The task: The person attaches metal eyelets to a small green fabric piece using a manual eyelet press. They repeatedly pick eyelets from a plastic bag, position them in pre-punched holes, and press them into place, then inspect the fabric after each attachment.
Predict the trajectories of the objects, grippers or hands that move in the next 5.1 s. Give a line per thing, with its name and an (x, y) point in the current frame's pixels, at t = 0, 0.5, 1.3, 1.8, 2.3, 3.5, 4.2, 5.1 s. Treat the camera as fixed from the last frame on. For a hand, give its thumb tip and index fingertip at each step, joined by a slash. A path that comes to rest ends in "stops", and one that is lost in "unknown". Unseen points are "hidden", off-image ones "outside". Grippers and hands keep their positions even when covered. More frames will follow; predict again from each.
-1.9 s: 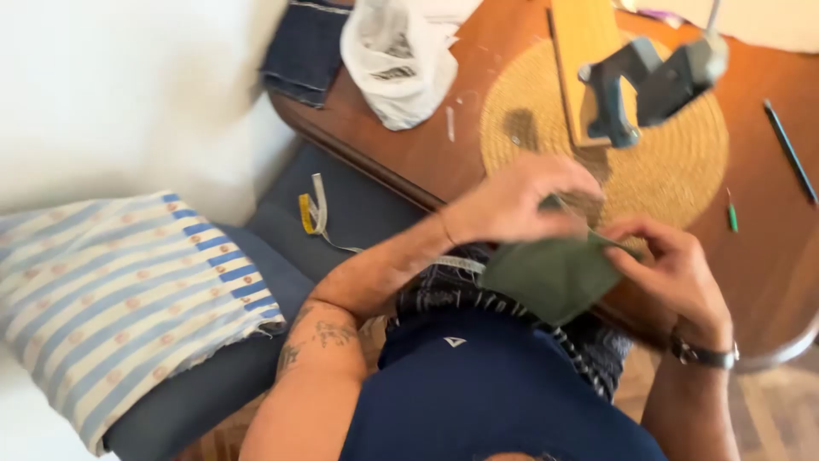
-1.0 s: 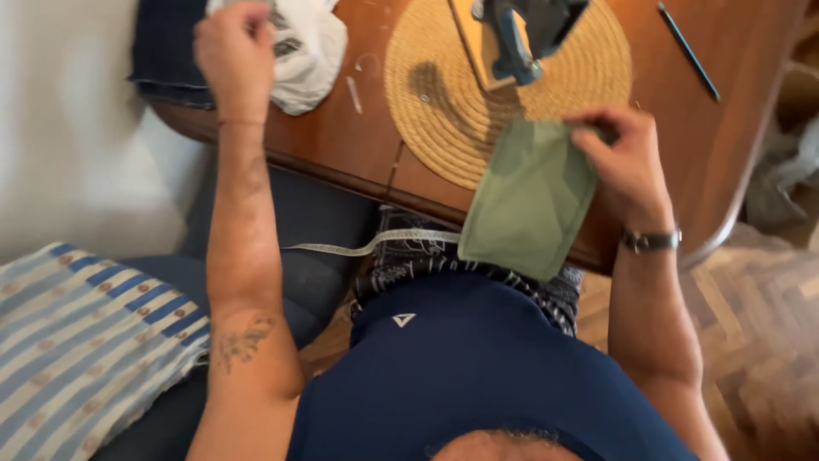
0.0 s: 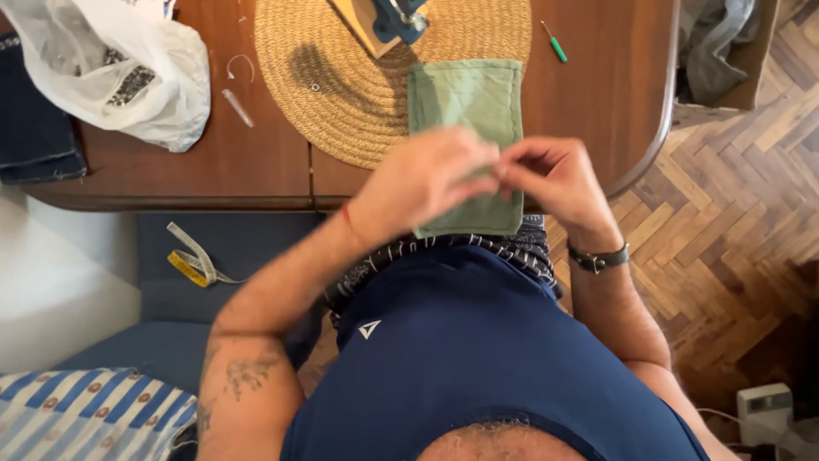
small green fabric pouch: (468, 128) (465, 161) (459, 188) (471, 174) (483, 205) (444, 208) (443, 243) (432, 200)
small metal eyelet: hidden hidden hidden (495, 164) (511, 214) hidden hidden hidden
left hand: (491, 173)/(497, 151) (499, 82)/(499, 85) (491, 134)/(493, 123) (489, 198)/(491, 193) (484, 237)/(508, 223) (467, 259)/(467, 251) (450, 208)/(449, 208) (435, 146)/(443, 153)
right hand: (497, 170)/(496, 165) (539, 116)/(542, 112) (484, 138)/(505, 133) (514, 167)/(510, 164) (541, 222)/(538, 218) (483, 244)/(481, 221) (470, 230)/(472, 223) (437, 153)/(464, 134)

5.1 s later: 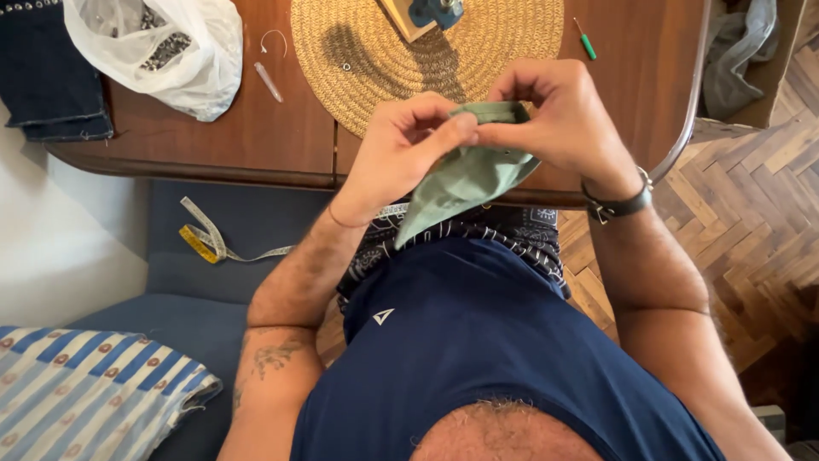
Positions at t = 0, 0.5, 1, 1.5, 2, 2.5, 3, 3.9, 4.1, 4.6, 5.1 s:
small green fabric pouch: (467, 173) (463, 151) (463, 138) (464, 98) (461, 92) (453, 95) (451, 103) (449, 87) (449, 87) (457, 105) (459, 154)
manual eyelet press with lever: (435, 12) (435, 12) (435, 12) (435, 12) (435, 12) outside outside outside outside outside outside
left hand: (469, 125)/(476, 133) (454, 88)/(458, 97) (448, 66)/(450, 80) (438, 1)/outside (439, 9)/outside (449, 16)/(432, 0) (446, 16)/(432, 5) outside outside (429, 44)/(430, 42) (440, 115)/(449, 98)
right hand: (467, 134)/(495, 117) (465, 90)/(472, 91) (457, 72)/(464, 77) outside (454, 5)/outside unknown

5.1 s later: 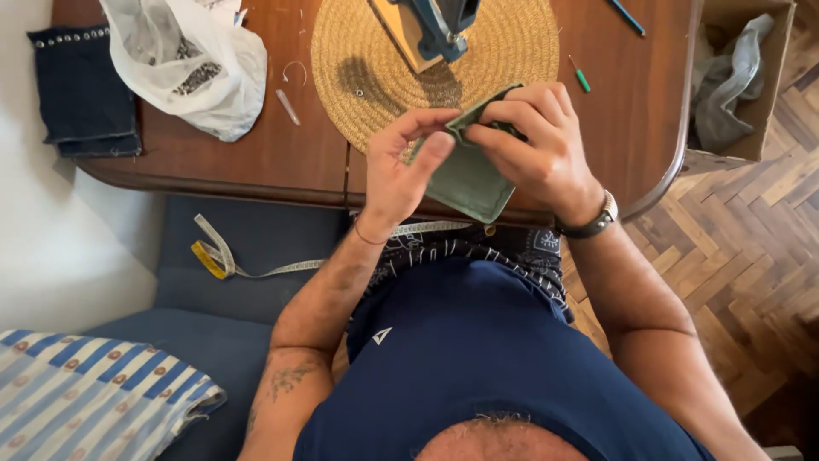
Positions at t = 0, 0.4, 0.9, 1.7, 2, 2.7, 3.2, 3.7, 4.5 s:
small green fabric pouch: (468, 164) (460, 180) (469, 187) (446, 185) (454, 186) (466, 192) (468, 184) (457, 179) (474, 182)
left hand: (449, 132)/(458, 118) (436, 136)/(446, 137) (432, 153)/(441, 143) (415, 157)/(425, 140) (421, 161)/(428, 144) (337, 102)/(340, 102) (203, 70)/(211, 68) (189, 67)/(194, 74) (467, 162)/(464, 145)
right hand: (478, 126)/(474, 131) (483, 168)/(464, 163) (502, 151)/(510, 142) (459, 166)/(452, 158) (462, 158)/(452, 164) (496, 160)/(475, 173) (512, 135)/(502, 156) (497, 124)/(485, 138) (469, 154)/(472, 144)

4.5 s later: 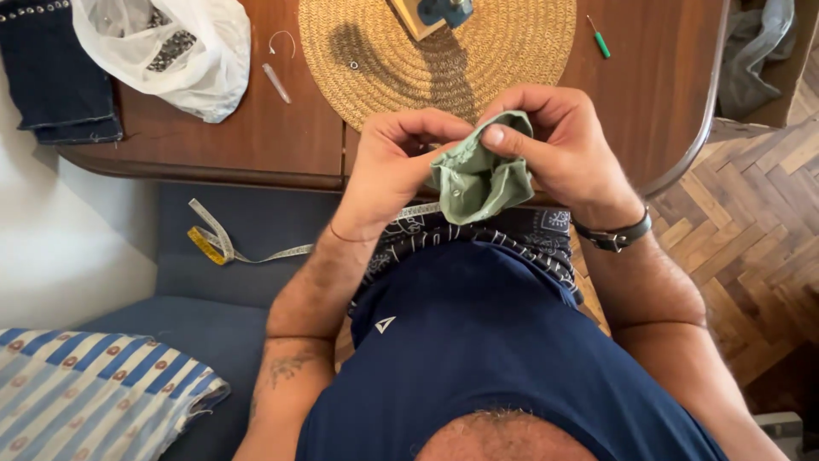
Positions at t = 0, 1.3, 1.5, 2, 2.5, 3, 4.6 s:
small green fabric pouch: (484, 173) (477, 170) (477, 163) (479, 165) (476, 171) (478, 170) (492, 91)
left hand: (476, 146)/(471, 126) (474, 139)/(468, 114) (476, 136)/(465, 113) (474, 145)/(469, 129) (464, 134)/(469, 141) (466, 126)/(467, 136) outside
right hand: (477, 137)/(480, 125) (488, 114)/(482, 125) (486, 113)/(484, 126) (481, 136)/(486, 135) (484, 135)/(489, 136) (483, 125)/(485, 126) (476, 5)/outside

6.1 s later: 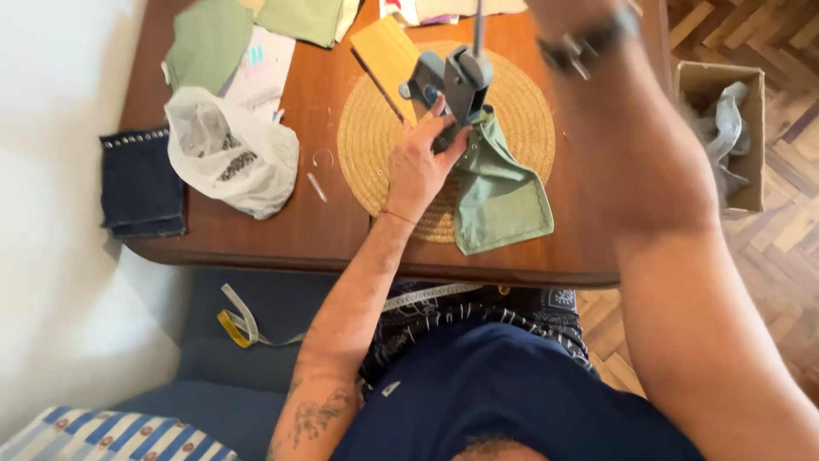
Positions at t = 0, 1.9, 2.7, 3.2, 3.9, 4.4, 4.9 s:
small green fabric pouch: (499, 190) (495, 184) (485, 248) (463, 261) (469, 241) (473, 242) (481, 241)
manual eyelet press with lever: (454, 83) (449, 111) stops
left hand: (472, 131)/(456, 124) (436, 118)/(431, 118) (465, 219)/(456, 217) (285, 194)/(288, 187) (228, 155)/(226, 162) (222, 162)/(223, 163) (416, 211)/(412, 197)
right hand: outside/(606, 22) (481, 89)/(477, 82) (507, 213)/(497, 216) (480, 221)/(476, 230) (488, 197)/(483, 209) (492, 200)/(481, 210) (496, 203)/(487, 211)

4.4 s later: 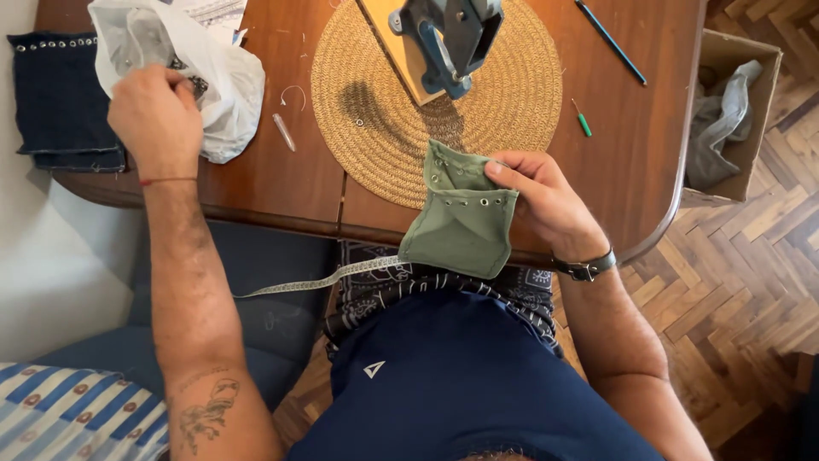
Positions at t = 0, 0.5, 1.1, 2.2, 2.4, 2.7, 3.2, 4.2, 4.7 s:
small green fabric pouch: (463, 214) (473, 214) (477, 224) stops
left hand: (178, 87)/(179, 88) (404, 174)/(401, 157) (485, 182)/(485, 168) (475, 181)/(472, 165) (475, 180)/(472, 164) (476, 173)/(475, 162) (477, 175)/(476, 149) (475, 176)/(472, 175) (477, 180)/(477, 179)
right hand: (490, 169)/(477, 178) (495, 173)/(484, 181) (482, 184)/(489, 180) (477, 181)/(478, 173) (478, 180)/(481, 178) (483, 168)/(485, 170) (481, 169)/(484, 175) (477, 176)/(481, 175) (478, 182)/(483, 175)

